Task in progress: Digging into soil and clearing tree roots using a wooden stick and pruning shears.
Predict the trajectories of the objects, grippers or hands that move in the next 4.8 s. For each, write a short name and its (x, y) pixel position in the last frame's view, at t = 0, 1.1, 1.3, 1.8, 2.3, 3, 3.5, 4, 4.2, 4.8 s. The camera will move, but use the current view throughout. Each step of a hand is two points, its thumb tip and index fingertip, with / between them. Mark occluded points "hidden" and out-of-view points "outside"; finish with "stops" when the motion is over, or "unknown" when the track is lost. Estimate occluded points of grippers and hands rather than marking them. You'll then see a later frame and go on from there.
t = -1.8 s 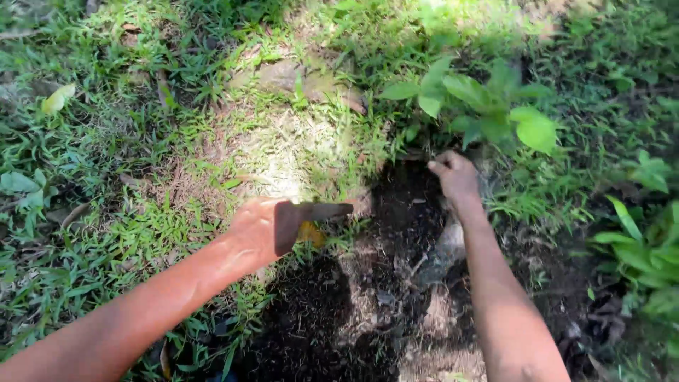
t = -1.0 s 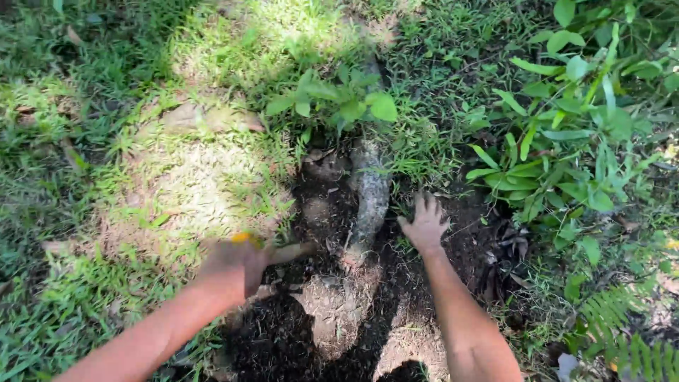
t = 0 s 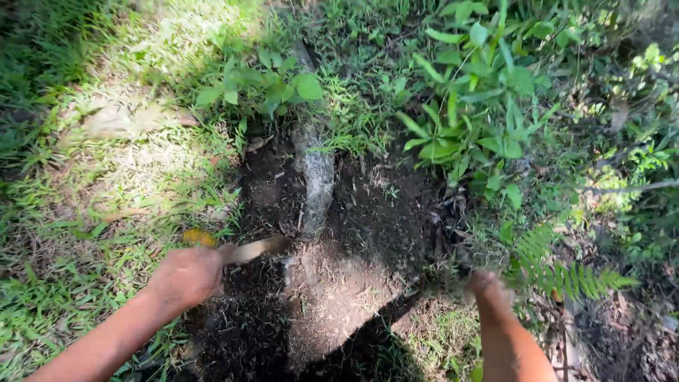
wooden stick: (250, 250) (156, 226) (138, 221) (146, 245) (166, 250) (114, 237) (142, 251) (202, 206) (152, 219) (157, 218)
left hand: (215, 267)/(232, 245) (157, 265)/(160, 256) (129, 251)/(130, 239) (116, 265)/(155, 234) (138, 268)/(144, 264) (94, 259)/(95, 251) (132, 267)/(132, 255) (180, 228)/(186, 221) (125, 248)/(133, 232) (127, 241)/(135, 230)
right hand: (457, 272)/(476, 274) (277, 260)/(279, 256) (249, 242)/(250, 235) (224, 239)/(225, 230) (231, 212)/(228, 207) (221, 199)/(222, 198) (247, 175)/(244, 173) (229, 122)/(220, 116) (232, 170)/(229, 169) (224, 214)/(228, 194)

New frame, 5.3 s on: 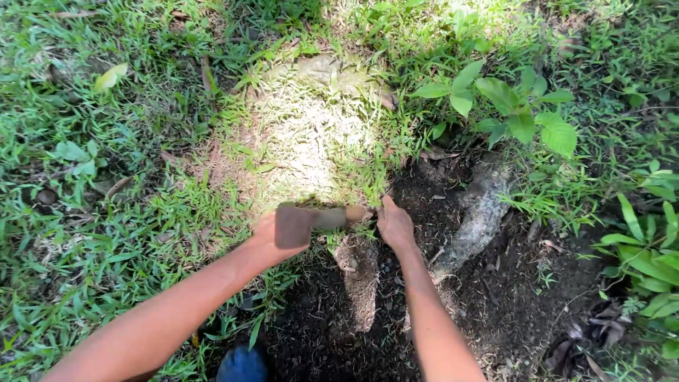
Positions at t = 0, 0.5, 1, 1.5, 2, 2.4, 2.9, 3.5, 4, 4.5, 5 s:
wooden stick: (335, 216) (349, 228) (333, 218) (342, 230) (354, 242) (354, 240) (360, 251) (346, 247) (349, 226) (339, 229) (335, 240)
clump of grass with soil: hidden hidden hidden (363, 190) (363, 193) (355, 192) (360, 202) (360, 210) (387, 245) (598, 371) hidden
left hand: (303, 223)/(319, 215) (329, 245)/(333, 233) (296, 231)/(313, 205) (324, 248)/(325, 238) (343, 273)/(345, 253) (346, 268)/(346, 246) (346, 277)/(349, 262) (339, 271)/(345, 249) (326, 266)/(325, 235) (320, 269)/(321, 247) (317, 255)/(317, 245)
right hand: (380, 209)/(386, 207) (383, 204)/(388, 204) (409, 205)/(410, 194) (370, 200)/(375, 193) (372, 192)/(375, 192) (369, 198)/(368, 195) (377, 205)/(375, 202) (379, 212)/(384, 217) (403, 256)/(406, 252) (583, 370)/(561, 350) (393, 209)/(394, 199)

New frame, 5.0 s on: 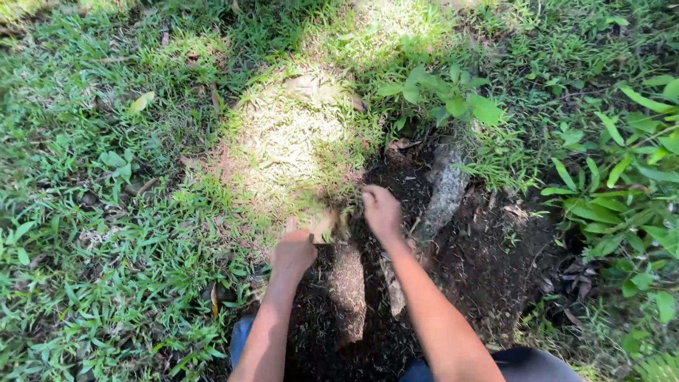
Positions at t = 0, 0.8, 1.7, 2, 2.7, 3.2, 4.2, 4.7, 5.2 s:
wooden stick: (321, 226) (317, 209) (303, 214) (290, 209) (304, 230) (293, 264) (408, 252) (404, 278) (418, 276)
left hand: (306, 239)/(306, 232) (301, 228)/(305, 228) (284, 235)/(289, 227) (274, 231)/(273, 233) (291, 255)/(301, 233) (276, 268)/(289, 266) (384, 263)/(388, 266) (386, 288)/(387, 283) (391, 284)/(391, 282)
right hand: (367, 195)/(367, 188) (351, 212)/(353, 220) (374, 202)/(383, 216) (318, 215)/(348, 192) (331, 241)/(333, 240) (342, 270)/(343, 271) (561, 326)/(580, 338) (448, 284)/(456, 256) (494, 310)/(491, 305)

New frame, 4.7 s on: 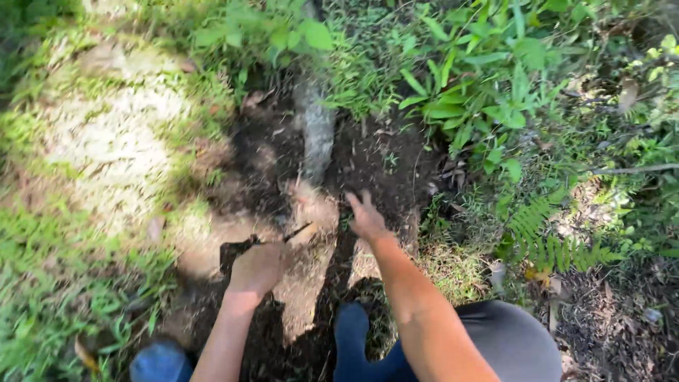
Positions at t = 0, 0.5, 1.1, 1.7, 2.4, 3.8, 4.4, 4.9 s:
wooden stick: (298, 238) (313, 231) (301, 234) (119, 223) outside (122, 364) stops
silver and orange pruning shears: outside outside outside outside outside outside (98, 296) (229, 229)
left hand: (282, 256)/(284, 250) (288, 249)/(290, 247) (285, 249)/(285, 246) (95, 231)/(86, 236) outside outside (102, 309)/(104, 309) (219, 217)/(224, 216)
right hand: (352, 224)/(350, 196) (400, 229)/(397, 226) (374, 214)/(372, 212) (202, 209)/(201, 211) (176, 314)/(169, 297) (198, 291)/(215, 284) (253, 240)/(266, 241) (376, 201)/(379, 203)

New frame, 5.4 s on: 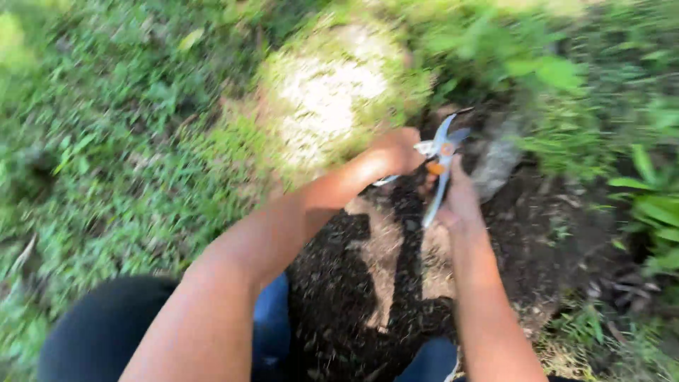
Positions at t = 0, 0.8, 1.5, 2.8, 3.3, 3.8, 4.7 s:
silver and orange pruning shears: (436, 157) (343, 138) (285, 134) (291, 145) (290, 146) (283, 151) (271, 148)
left hand: (418, 154)/(407, 150) (361, 184)/(337, 147) (320, 156)/(319, 158) (311, 176)/(303, 180) (311, 176)/(301, 179) (305, 173)/(300, 174) (303, 173)/(300, 176)
right hand: (459, 153)/(436, 161) (371, 136)/(360, 146) (302, 233)/(301, 220) (352, 193)/(361, 174) (344, 216)/(347, 222) (370, 240)/(378, 239) (333, 190)/(330, 186)

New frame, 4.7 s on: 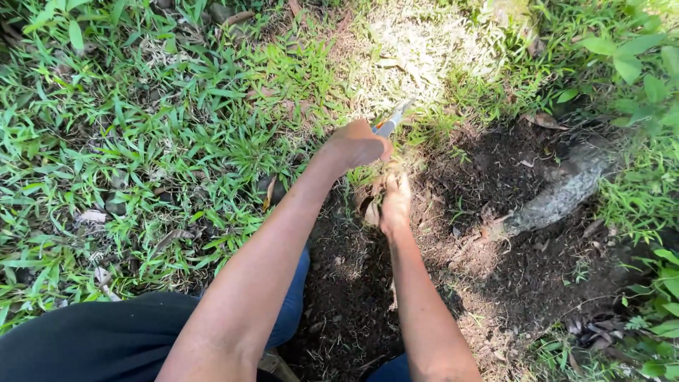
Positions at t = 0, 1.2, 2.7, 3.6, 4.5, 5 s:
tuft of grass: hidden hidden (460, 142) (441, 134) (469, 203) hidden
left hand: (385, 155)/(373, 153) (396, 150)/(375, 155) (393, 168)/(371, 162) (384, 165)/(368, 156) stops
right hand: (389, 172)/(384, 166) (356, 192)/(363, 179) (546, 246)/(563, 259) (424, 144)/(437, 138) (466, 205)/(457, 199) (431, 180)/(458, 147)

